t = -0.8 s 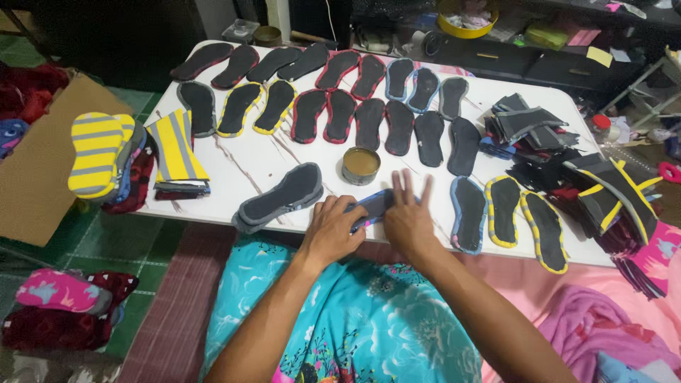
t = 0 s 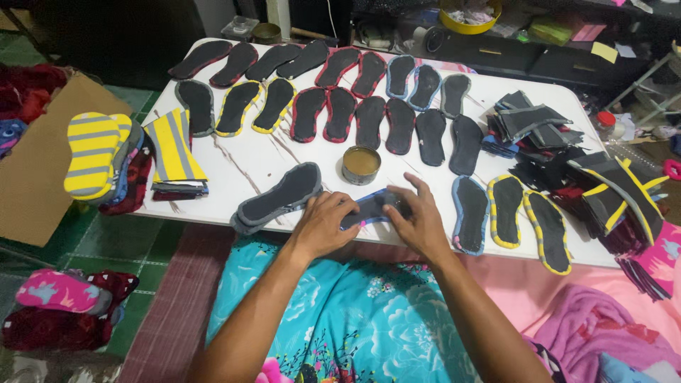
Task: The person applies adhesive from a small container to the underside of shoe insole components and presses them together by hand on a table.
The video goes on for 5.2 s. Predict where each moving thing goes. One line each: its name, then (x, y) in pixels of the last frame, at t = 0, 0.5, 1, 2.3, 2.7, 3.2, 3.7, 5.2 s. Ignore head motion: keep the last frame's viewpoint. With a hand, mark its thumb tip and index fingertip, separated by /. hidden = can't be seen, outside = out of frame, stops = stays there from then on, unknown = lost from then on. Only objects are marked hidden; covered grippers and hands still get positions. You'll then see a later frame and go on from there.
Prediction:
black insole with blue fabric edging: (375, 207) (351, 200) (352, 199) (355, 201) stops
left hand: (357, 229)/(356, 211) (327, 219)/(327, 204) (328, 220)/(327, 203) (329, 224)/(333, 203) (332, 227)/(337, 207) (332, 227)/(336, 205) (330, 231)/(335, 209) (334, 225)/(333, 196)
right hand: (387, 210)/(390, 188) (367, 187)/(375, 164) (348, 160)/(379, 134) (401, 203)/(407, 165) (377, 218)/(391, 186) (376, 220)/(398, 196) (367, 210)/(392, 188) (368, 215)/(370, 197)

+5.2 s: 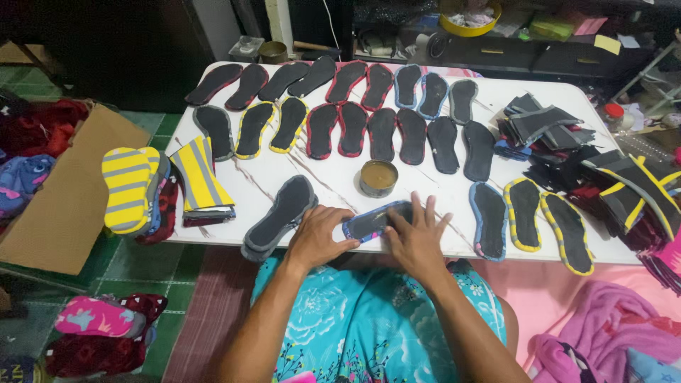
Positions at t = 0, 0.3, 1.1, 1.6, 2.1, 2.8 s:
left hand: (357, 245)/(353, 217) (352, 243)/(351, 212) (350, 239)/(343, 197) (338, 237)/(340, 196) (321, 234)/(334, 195) (356, 251)/(353, 207)
right hand: (388, 232)/(389, 213) (376, 233)/(374, 212) (352, 242)/(346, 222) (356, 239)/(352, 217) (353, 244)/(342, 231) (398, 237)/(394, 215)

